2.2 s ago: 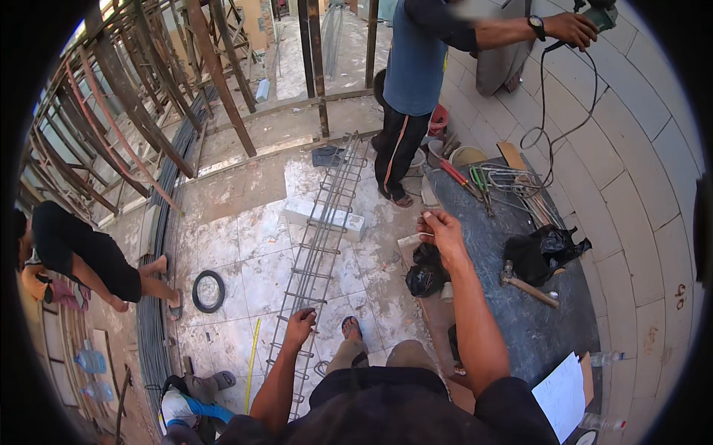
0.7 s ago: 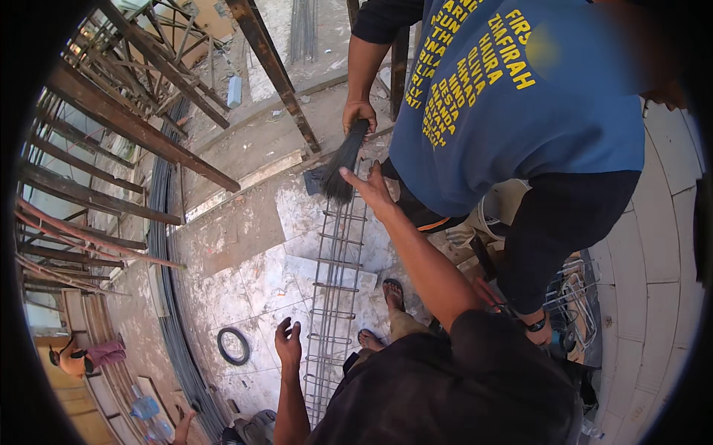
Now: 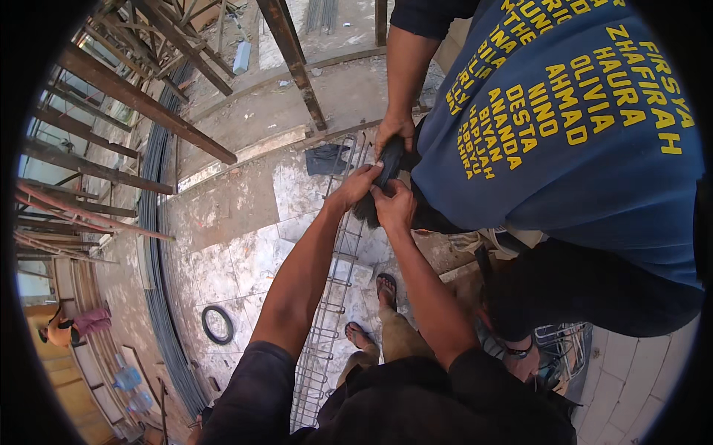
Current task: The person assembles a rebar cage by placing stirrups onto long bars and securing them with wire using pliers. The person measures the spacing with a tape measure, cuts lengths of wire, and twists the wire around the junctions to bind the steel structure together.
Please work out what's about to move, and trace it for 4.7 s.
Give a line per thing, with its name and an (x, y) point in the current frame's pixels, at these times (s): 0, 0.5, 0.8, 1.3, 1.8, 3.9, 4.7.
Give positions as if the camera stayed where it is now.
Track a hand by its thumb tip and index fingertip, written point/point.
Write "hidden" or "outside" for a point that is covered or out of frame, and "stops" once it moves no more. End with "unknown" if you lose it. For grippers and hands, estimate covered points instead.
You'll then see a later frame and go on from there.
thick bundle of dark tie wire: (383, 176) (377, 191) (393, 204) (388, 252) (403, 263) (342, 295) (344, 281)
left hand: (381, 164)/(381, 171) (381, 173)/(375, 184) (408, 187)/(396, 195) (383, 214)/(385, 225) (409, 250)/(405, 254) (338, 286)/(336, 287) (356, 275)/(351, 275)
right hand: (375, 187)/(385, 183) (387, 201)/(390, 203) (404, 204)/(402, 214) (398, 271)/(400, 286) (336, 293)/(348, 304) (75, 278)/(163, 340) unknown

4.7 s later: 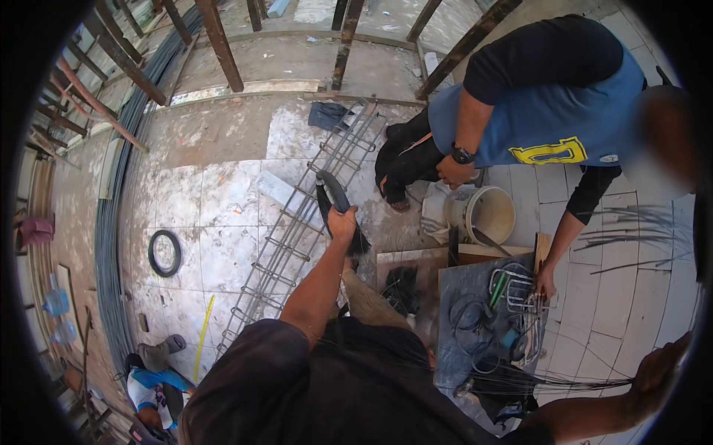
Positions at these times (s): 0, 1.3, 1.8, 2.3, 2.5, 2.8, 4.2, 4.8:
thick bundle of dark tie wire: (338, 211) outside stops
thin bunch of tie wire strands: hidden (571, 266) (219, 346) outside outside outside outside outside
left hand: (353, 207)/(346, 207) (384, 153)/(363, 130) (174, 378)/(176, 319) outside outside outside outside outside

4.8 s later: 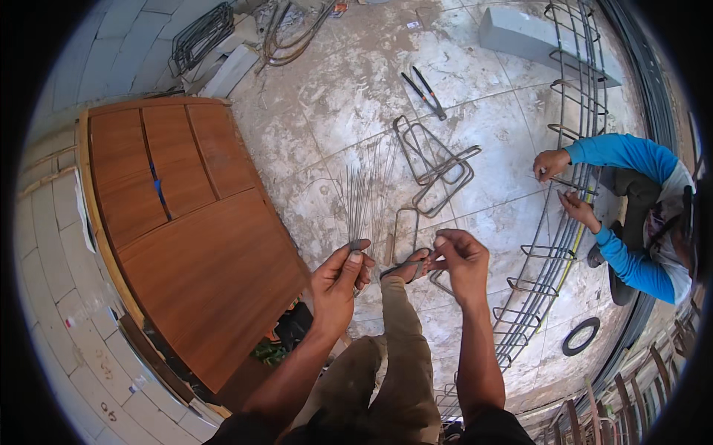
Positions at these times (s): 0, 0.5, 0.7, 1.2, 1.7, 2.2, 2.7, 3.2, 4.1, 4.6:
thin bunch of tie wire strands: (355, 236) (295, 223) (187, 156) (109, 60) (109, 61) (142, 65) (109, 92) (84, 93) (251, 44) (313, 43)
single strand of tie wire: hidden hidden hidden (203, 0) (183, 3) outside hidden hidden outside outside
left hand: (354, 255)/(363, 244) (325, 255)/(352, 228) (264, 214)/(303, 190) (159, 122)/(205, 106) (152, 105)/(186, 103) (162, 81)/(181, 77) (106, 92)/(114, 87) (83, 93)/(87, 95) (251, 49)/(252, 51) (319, 51)/(322, 54)
right hand: (442, 236)/(440, 231) (357, 219)/(364, 207) (299, 145)/(321, 138) outside/(216, 5) (176, 1)/(189, 11) outside unknown

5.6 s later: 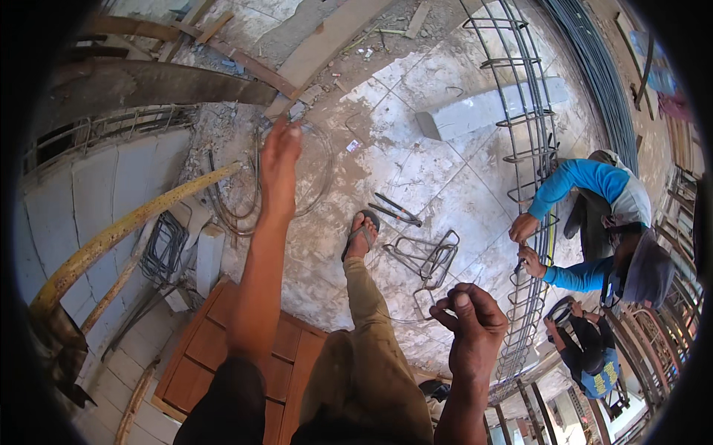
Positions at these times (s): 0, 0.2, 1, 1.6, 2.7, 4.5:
thin bunch of tie wire strands: (306, 161) (306, 201) hidden hidden hidden hidden
single strand of tie wire: (455, 291) (456, 315) (495, 385) outside hidden (440, 54)
left hand: (295, 139)/(290, 131) (445, 330)/(456, 291) (453, 398)/(458, 372) outside unknown
right hand: (461, 295)/(457, 288) (470, 305)/(466, 288) (538, 382)/(581, 328) outside (628, 191)/(615, 179) (494, 62)/(489, 67)

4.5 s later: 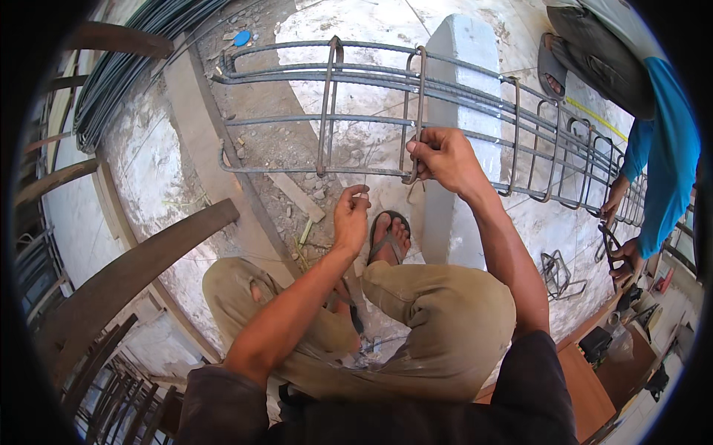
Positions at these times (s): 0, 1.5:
single strand of tie wire: (362, 194) (407, 172)
left hand: (367, 194)/(367, 187) (420, 176)/(422, 173)
right hand: (410, 144)/(416, 155) (413, 157)/(417, 115)

